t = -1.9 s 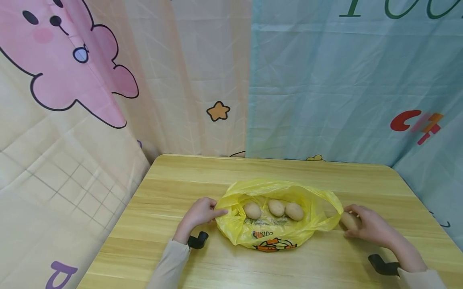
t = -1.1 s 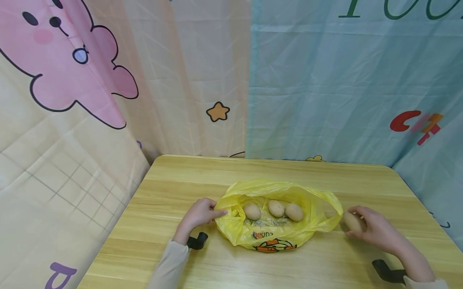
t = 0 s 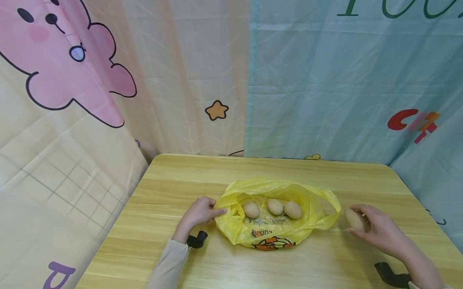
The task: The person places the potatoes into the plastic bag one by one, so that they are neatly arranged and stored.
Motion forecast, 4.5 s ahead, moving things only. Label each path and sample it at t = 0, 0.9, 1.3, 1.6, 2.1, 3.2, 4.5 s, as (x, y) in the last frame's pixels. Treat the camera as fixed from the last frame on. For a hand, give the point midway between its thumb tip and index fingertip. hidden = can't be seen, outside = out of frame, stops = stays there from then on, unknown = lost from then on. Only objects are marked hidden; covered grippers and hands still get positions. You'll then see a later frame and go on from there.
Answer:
light brown potato: (354, 220) (354, 217) (352, 216) (348, 215) (341, 211) (308, 207) (281, 207)
right hand: (348, 221) (347, 218) (346, 219) (342, 219) (334, 215) (302, 209) (275, 209)

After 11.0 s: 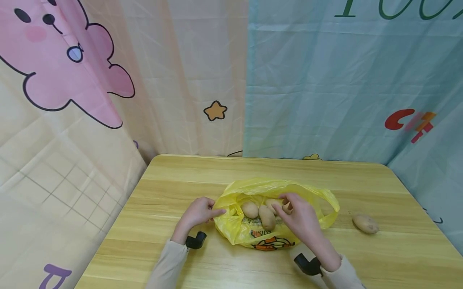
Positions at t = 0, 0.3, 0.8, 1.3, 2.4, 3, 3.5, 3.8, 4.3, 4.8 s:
right hand: (275, 204) (282, 199) (300, 192) (320, 185) (353, 191) (359, 199) (360, 207) (360, 210) (358, 216) (358, 218)

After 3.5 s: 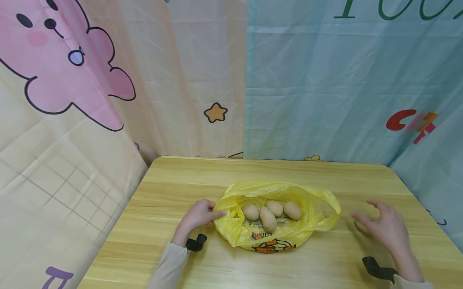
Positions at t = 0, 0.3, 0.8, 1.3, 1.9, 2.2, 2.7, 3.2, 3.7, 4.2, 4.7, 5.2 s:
light brown potato: (362, 226) (362, 226) (362, 226) (364, 223) (365, 224) (365, 224) (366, 224) (367, 224) (368, 224) (371, 224) (371, 220) (368, 217)
right hand: (362, 209) (362, 212) (360, 217) (359, 220) (360, 222) (361, 222) (362, 221) (363, 222) (365, 222) (367, 220) (366, 216) (364, 212)

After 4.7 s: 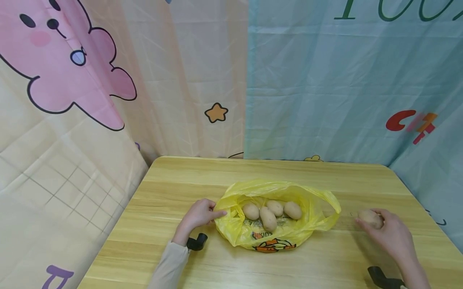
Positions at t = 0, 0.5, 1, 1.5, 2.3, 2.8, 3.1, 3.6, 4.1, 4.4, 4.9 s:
light brown potato: (370, 219) (368, 216) (366, 214) (359, 215) (342, 212) (329, 210) (323, 208) (309, 206) (297, 208) (293, 211) (291, 213)
right hand: (366, 216) (364, 212) (361, 212) (352, 213) (336, 211) (325, 209) (317, 208) (303, 207) (292, 210) (289, 213) (287, 214)

